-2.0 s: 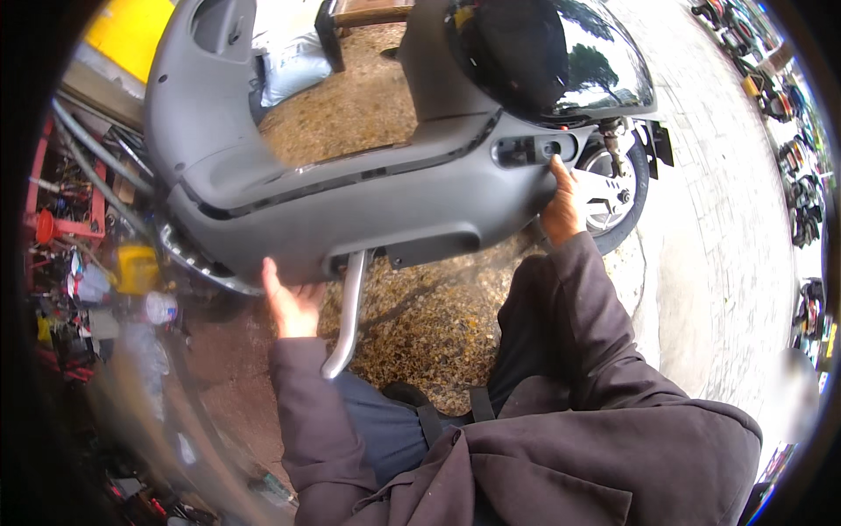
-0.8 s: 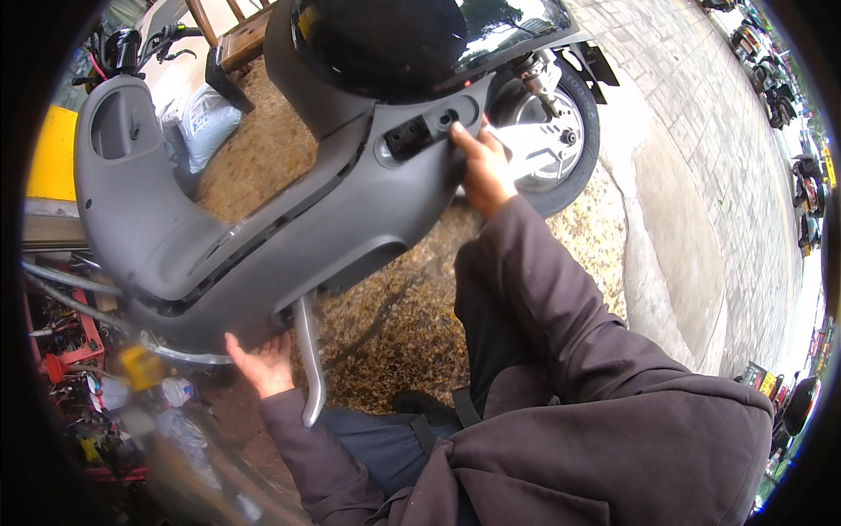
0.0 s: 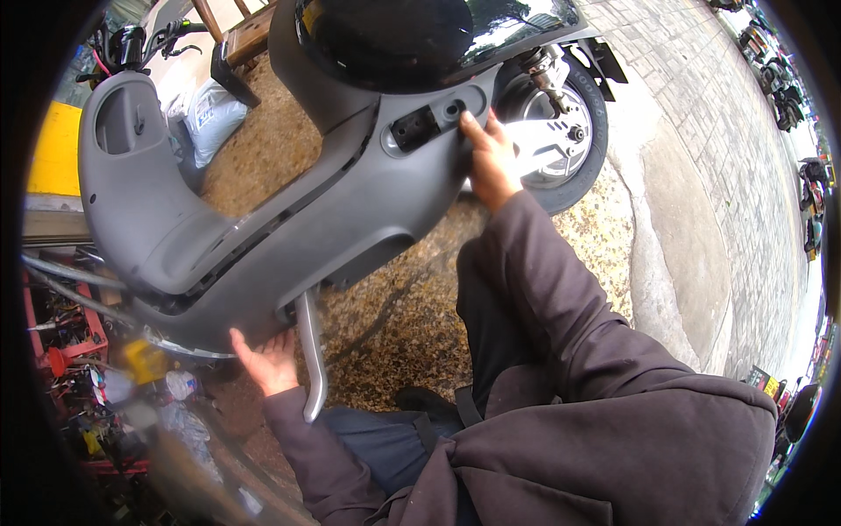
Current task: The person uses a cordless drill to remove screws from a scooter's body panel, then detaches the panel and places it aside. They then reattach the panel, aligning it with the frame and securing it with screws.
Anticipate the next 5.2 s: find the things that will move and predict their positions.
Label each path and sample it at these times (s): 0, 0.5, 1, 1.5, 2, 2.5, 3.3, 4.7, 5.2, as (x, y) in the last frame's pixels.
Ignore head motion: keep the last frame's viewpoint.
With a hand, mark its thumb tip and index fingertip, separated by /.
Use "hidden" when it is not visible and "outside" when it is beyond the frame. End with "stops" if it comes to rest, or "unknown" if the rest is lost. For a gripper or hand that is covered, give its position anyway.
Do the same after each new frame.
long gray scooter side panel: (318, 237) (314, 239) (302, 244) (302, 247) (303, 246) (303, 243) (292, 253) (281, 275) (289, 254)
left hand: (229, 332)/(262, 323) (231, 336)/(254, 326) (236, 338)/(255, 328) (237, 332)/(255, 327) (240, 333)/(255, 328) (239, 336)/(254, 328) (238, 336)/(255, 329) (230, 363)/(247, 345) (232, 324)/(253, 320)
right hand: (465, 113)/(466, 100) (463, 111)/(466, 101) (463, 114)/(482, 107) (436, 133)/(502, 103) (415, 156)/(479, 97) (415, 155)/(476, 96) (365, 206)/(395, 129) (386, 195)/(408, 140) (381, 191)/(407, 137)

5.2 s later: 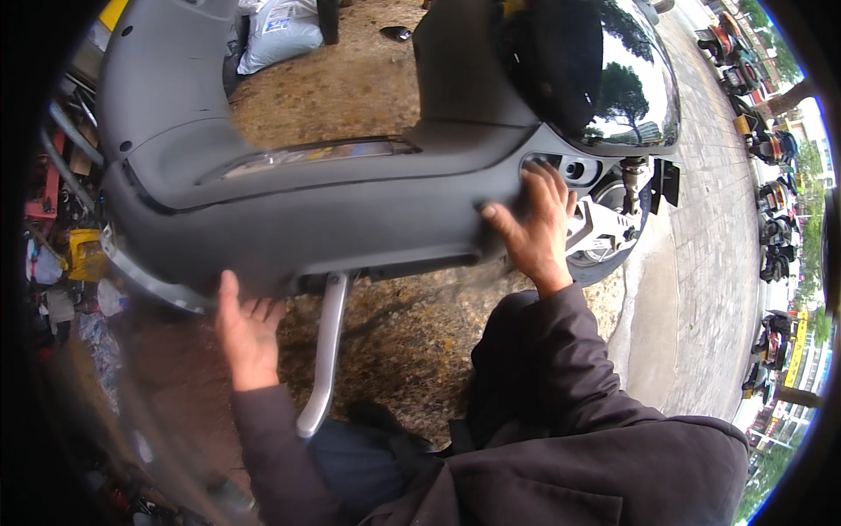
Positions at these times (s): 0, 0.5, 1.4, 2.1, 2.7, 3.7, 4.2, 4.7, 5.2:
long gray scooter side panel: (339, 226) (319, 220) (323, 216) (309, 224) (312, 228) (312, 229) (311, 230) stops
left hand: (223, 276)/(239, 276) (235, 260)/(200, 272) (225, 259)/(214, 267) (179, 217)/(129, 231) (142, 180)/(118, 176) (128, 175)/(124, 172) (130, 174)/(138, 168) (133, 171)/(141, 166) (105, 202)/(116, 199)
right hand: (480, 211)/(523, 172) (481, 208)/(523, 169) (487, 199)/(527, 160) (489, 200)/(527, 164) (485, 205)/(524, 168) (490, 207)/(529, 169) stops

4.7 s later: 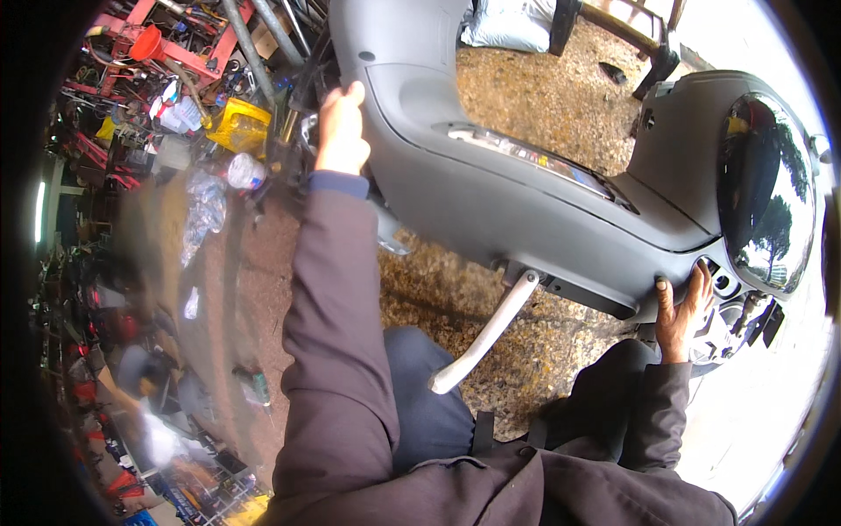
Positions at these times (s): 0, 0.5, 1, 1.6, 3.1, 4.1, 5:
long gray scooter side panel: (523, 224) (524, 223) (521, 230) (526, 226) (526, 226) (517, 247) (522, 276)
left hand: (355, 81)/(360, 80) (319, 94)/(330, 97) (298, 108)/(312, 103) (348, 82)/(356, 93) (353, 79)/(356, 91) (367, 92)/(378, 91) (369, 98)/(378, 107)
right hand: (660, 281)/(696, 263) (657, 278)/(695, 261) (656, 279)/(694, 264) (657, 278)/(694, 263) (657, 281)/(695, 264) (662, 301)/(689, 283) (669, 329)/(702, 308)

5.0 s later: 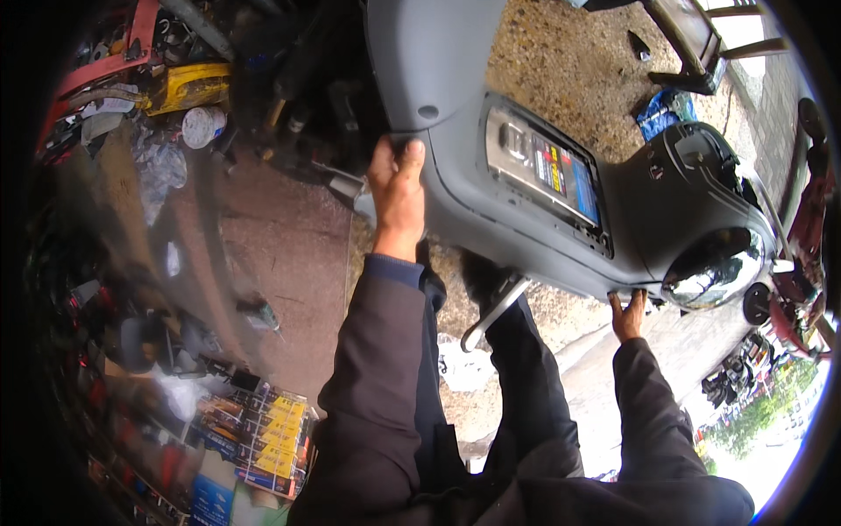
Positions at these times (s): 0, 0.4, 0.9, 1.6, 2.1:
left hand: (416, 139)/(418, 136) (413, 139)/(412, 130) (397, 136)/(406, 124) (414, 149)/(407, 146) (421, 191)/(378, 165)
right hand: (610, 296)/(637, 286) (607, 294)/(634, 287) (500, 244)/(545, 203) (463, 218)/(497, 185) (549, 297)/(544, 293)

